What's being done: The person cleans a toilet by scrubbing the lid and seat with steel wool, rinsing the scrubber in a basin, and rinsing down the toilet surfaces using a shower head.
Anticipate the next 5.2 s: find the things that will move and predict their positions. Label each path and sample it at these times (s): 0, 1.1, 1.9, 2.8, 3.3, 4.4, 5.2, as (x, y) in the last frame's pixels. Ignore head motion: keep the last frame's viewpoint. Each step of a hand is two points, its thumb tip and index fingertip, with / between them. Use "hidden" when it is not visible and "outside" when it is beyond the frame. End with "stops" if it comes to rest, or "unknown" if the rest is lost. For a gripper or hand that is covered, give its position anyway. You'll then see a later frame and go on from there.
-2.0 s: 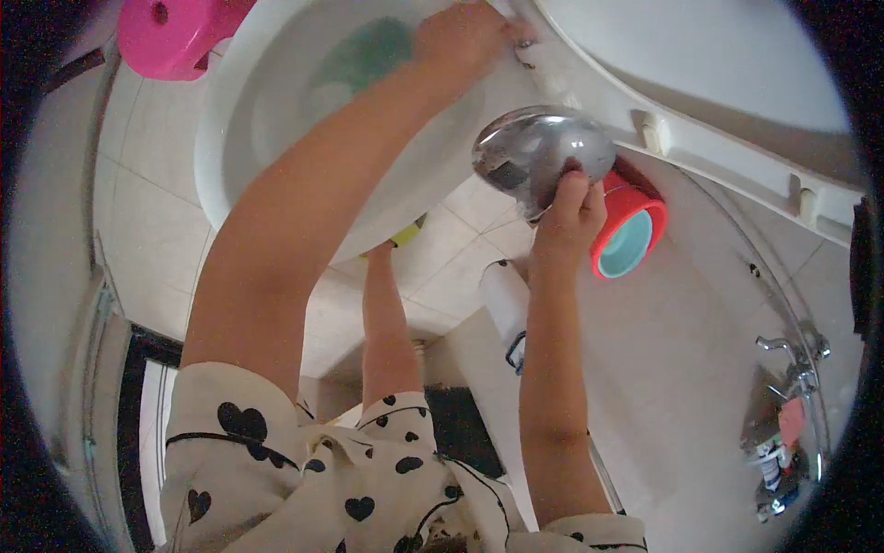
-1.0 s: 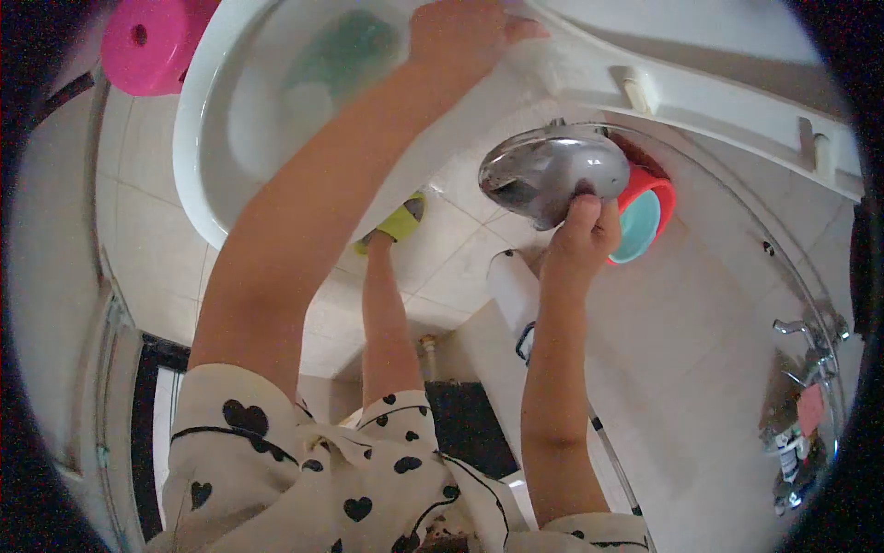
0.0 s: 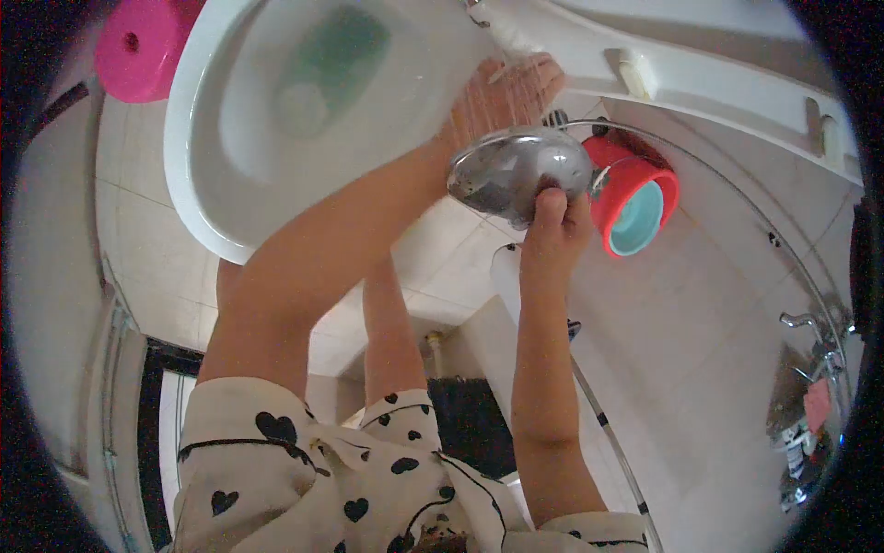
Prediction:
chrome handheld shower head: (519, 171) (547, 182) (576, 185) (608, 194) (671, 218) (652, 244) (644, 236)
left hand: (536, 114)/(556, 83) (530, 109)/(552, 76) (585, 137)/(595, 92) (593, 82)/(580, 72) (626, 114)/(645, 60) (653, 129)/(674, 100) (600, 112)/(641, 69)
right hand: (539, 186)/(541, 176) (570, 201)/(568, 184) (616, 201)/(594, 190) (649, 216)/(618, 225) (707, 248)/(674, 257) (697, 271)/(655, 277) (691, 264)/(650, 274)

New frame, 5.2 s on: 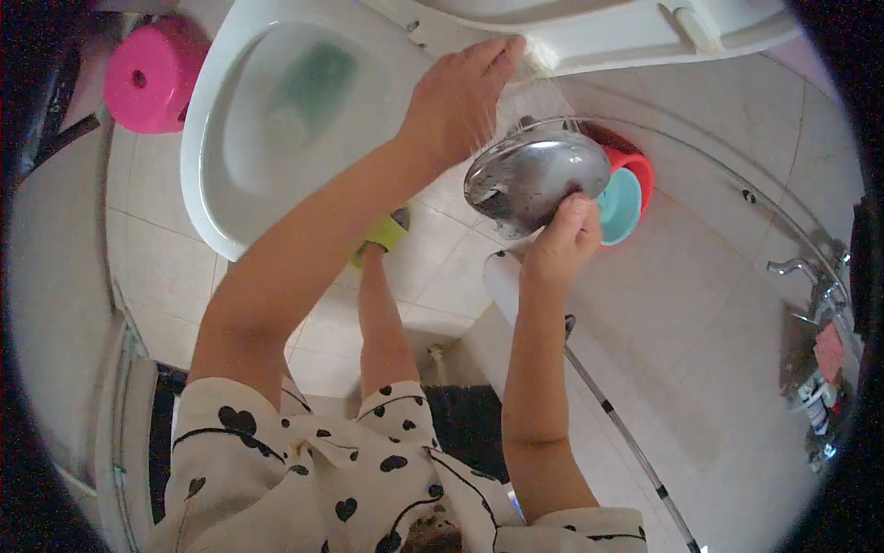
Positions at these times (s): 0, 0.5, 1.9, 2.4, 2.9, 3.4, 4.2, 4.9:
chrome handheld shower head: (536, 177) (564, 179) (317, 94) (338, 6) outside (302, 40) (267, 112) (405, 170)
left hand: (498, 95)/(519, 51) (534, 83)/(543, 42) outside outside outside outside (318, 11)/outside (407, 95)/(409, 54)
right hand: (584, 189)/(557, 211) (595, 197)/(579, 180) (336, 101)/(367, 85) outside/(378, 8) outside (318, 35)/(332, 25) (266, 117)/(303, 99) (416, 178)/(434, 164)

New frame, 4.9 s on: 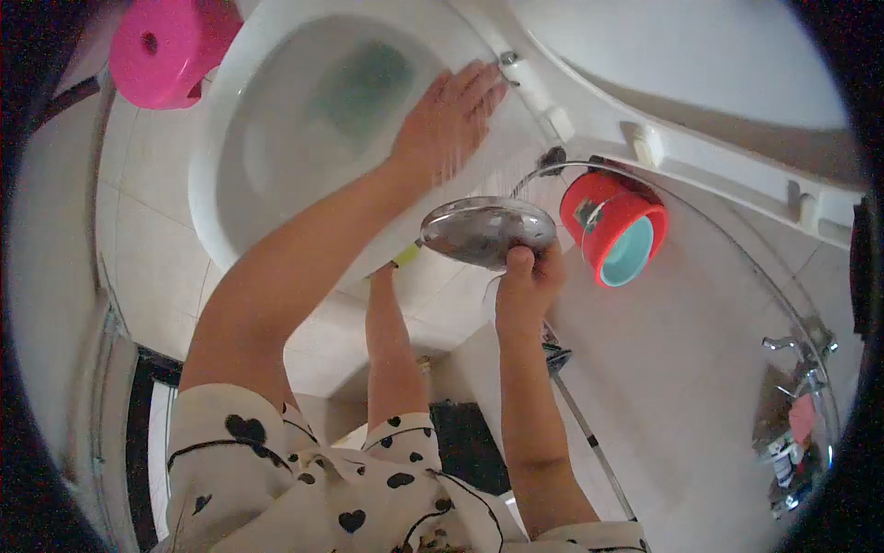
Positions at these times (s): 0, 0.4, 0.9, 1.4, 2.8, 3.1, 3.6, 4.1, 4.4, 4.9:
chrome handheld shower head: (486, 231) (458, 284) (372, 334) (268, 338) (226, 114) (282, 68) (357, 145) (326, 272) (238, 312) (228, 265)
left hand: (485, 130)/(501, 83) (491, 173)/(515, 132) (375, 257)/(365, 223) (279, 269)/(282, 253) (298, 21)/outside (342, 10)/outside (363, 11)/outside (272, 115)/(284, 64) (271, 133)/(283, 89) (275, 175)/(278, 166)
right hand: (501, 245)/(517, 229) (470, 288)/(486, 271) (379, 335)/(398, 317) (268, 340)/(290, 324) (220, 105)/(289, 100) (275, 71)/(328, 70) (369, 147)/(406, 154) (335, 279)/(366, 277) (233, 330)/(268, 306) (229, 265)/(260, 262)

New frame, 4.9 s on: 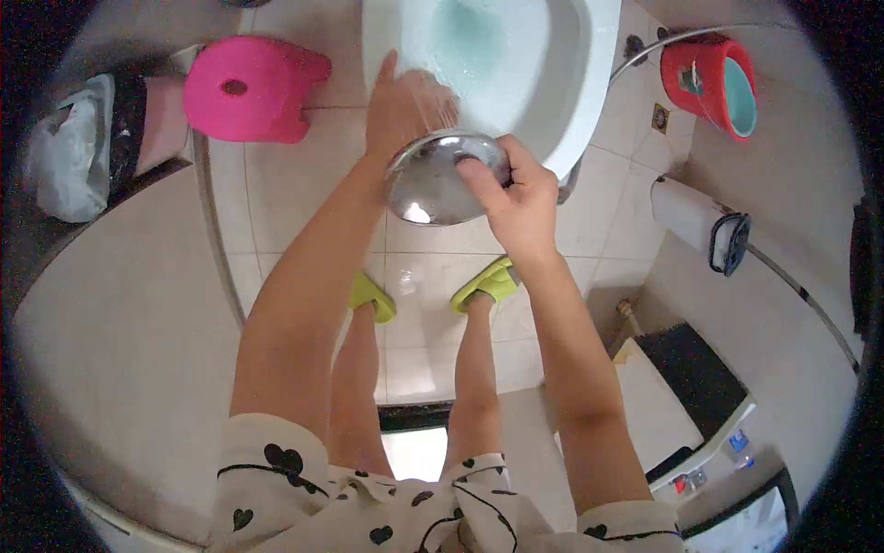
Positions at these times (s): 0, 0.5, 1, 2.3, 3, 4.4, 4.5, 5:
chrome handheld shower head: (446, 177) (514, 213) (555, 180) (587, 146) (594, 109) (620, 112) stops
left hand: (443, 105)/(439, 102) (497, 189)/(487, 184) (515, 182)/(504, 175) (576, 168)/(598, 149) (563, 98)/(572, 80) (575, 84)/(571, 64) (578, 67)/(577, 46) (577, 70)/(579, 47)
right hand: (453, 165)/(480, 163) (531, 203)/(538, 206) (580, 171)/(571, 169) (614, 148)/(585, 136) (616, 124)/(585, 104) (626, 128)/(610, 116) stops

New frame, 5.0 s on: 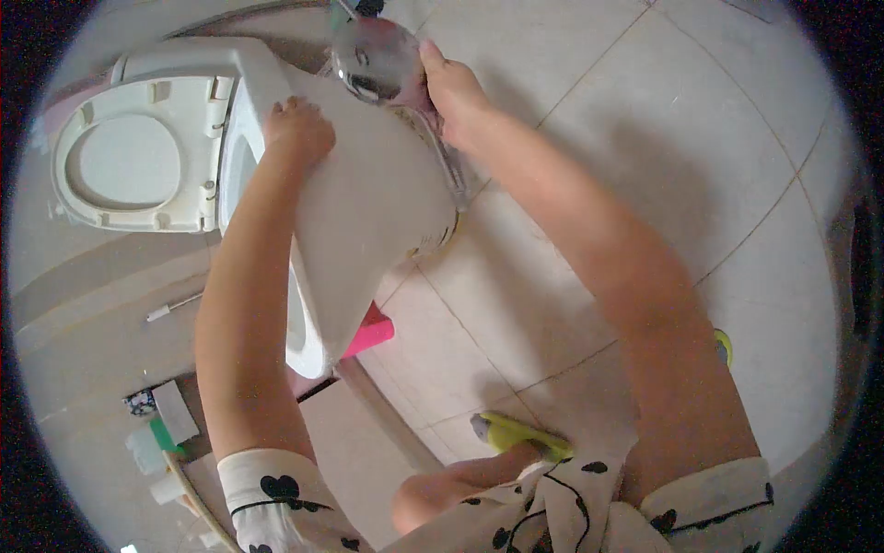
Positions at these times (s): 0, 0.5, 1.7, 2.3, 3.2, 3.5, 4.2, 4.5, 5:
chrome handheld shower head: (377, 61) (358, 240) (394, 334) (343, 371) (318, 366) (285, 372) (280, 343) (303, 336) (311, 344)
left hand: (323, 128)/(312, 113) (328, 185)/(334, 157) (349, 322)/(359, 276) (318, 341)/(282, 301) (288, 347)/(285, 329) (298, 336)/(304, 320) (312, 264)/(314, 261) (315, 256)/(316, 249) (300, 290)/(302, 276)
right hand: (426, 40)/(400, 72) (351, 207)/(381, 196) (420, 334)/(409, 305) (364, 375)/(347, 352) (324, 391)/(308, 357) (280, 392)/(262, 365) (270, 348)/(268, 333) (294, 340)/(295, 324) (305, 349)/(303, 327)

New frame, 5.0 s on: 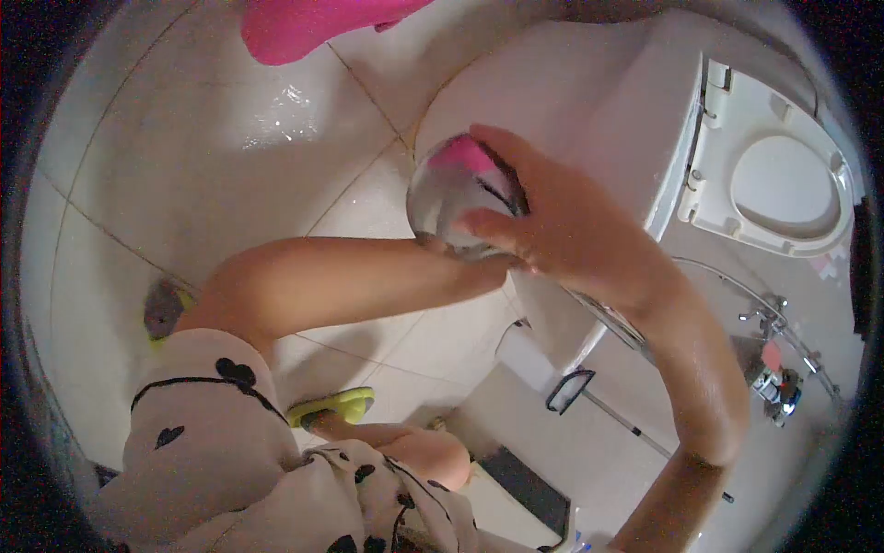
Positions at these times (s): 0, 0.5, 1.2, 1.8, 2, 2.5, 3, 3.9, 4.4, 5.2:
chrome handheld shower head: (466, 194) (585, 157) (642, 18) (655, 22) (658, 17) (663, 23) (653, 22) (684, 20) (685, 11) (682, 12)
left hand: (546, 209)/(549, 208) (563, 205)/(566, 191) (620, 95)/(616, 82) (539, 99)/(538, 83) (590, 94)/(587, 82) (607, 81)/(613, 70) (640, 66)/(643, 59) (623, 68)/(621, 56) (620, 78)/(619, 63) (640, 67)/(641, 64)
right hand: (482, 209)/(486, 137) (606, 195)/(633, 107) (642, 17)/(669, 3) (641, 49)/(682, 17) (640, 44)/(678, 19) (648, 40)/(695, 21) (644, 46)/(682, 22) (669, 39)/(716, 29) (666, 26)/(717, 12) (672, 31)/(708, 23)

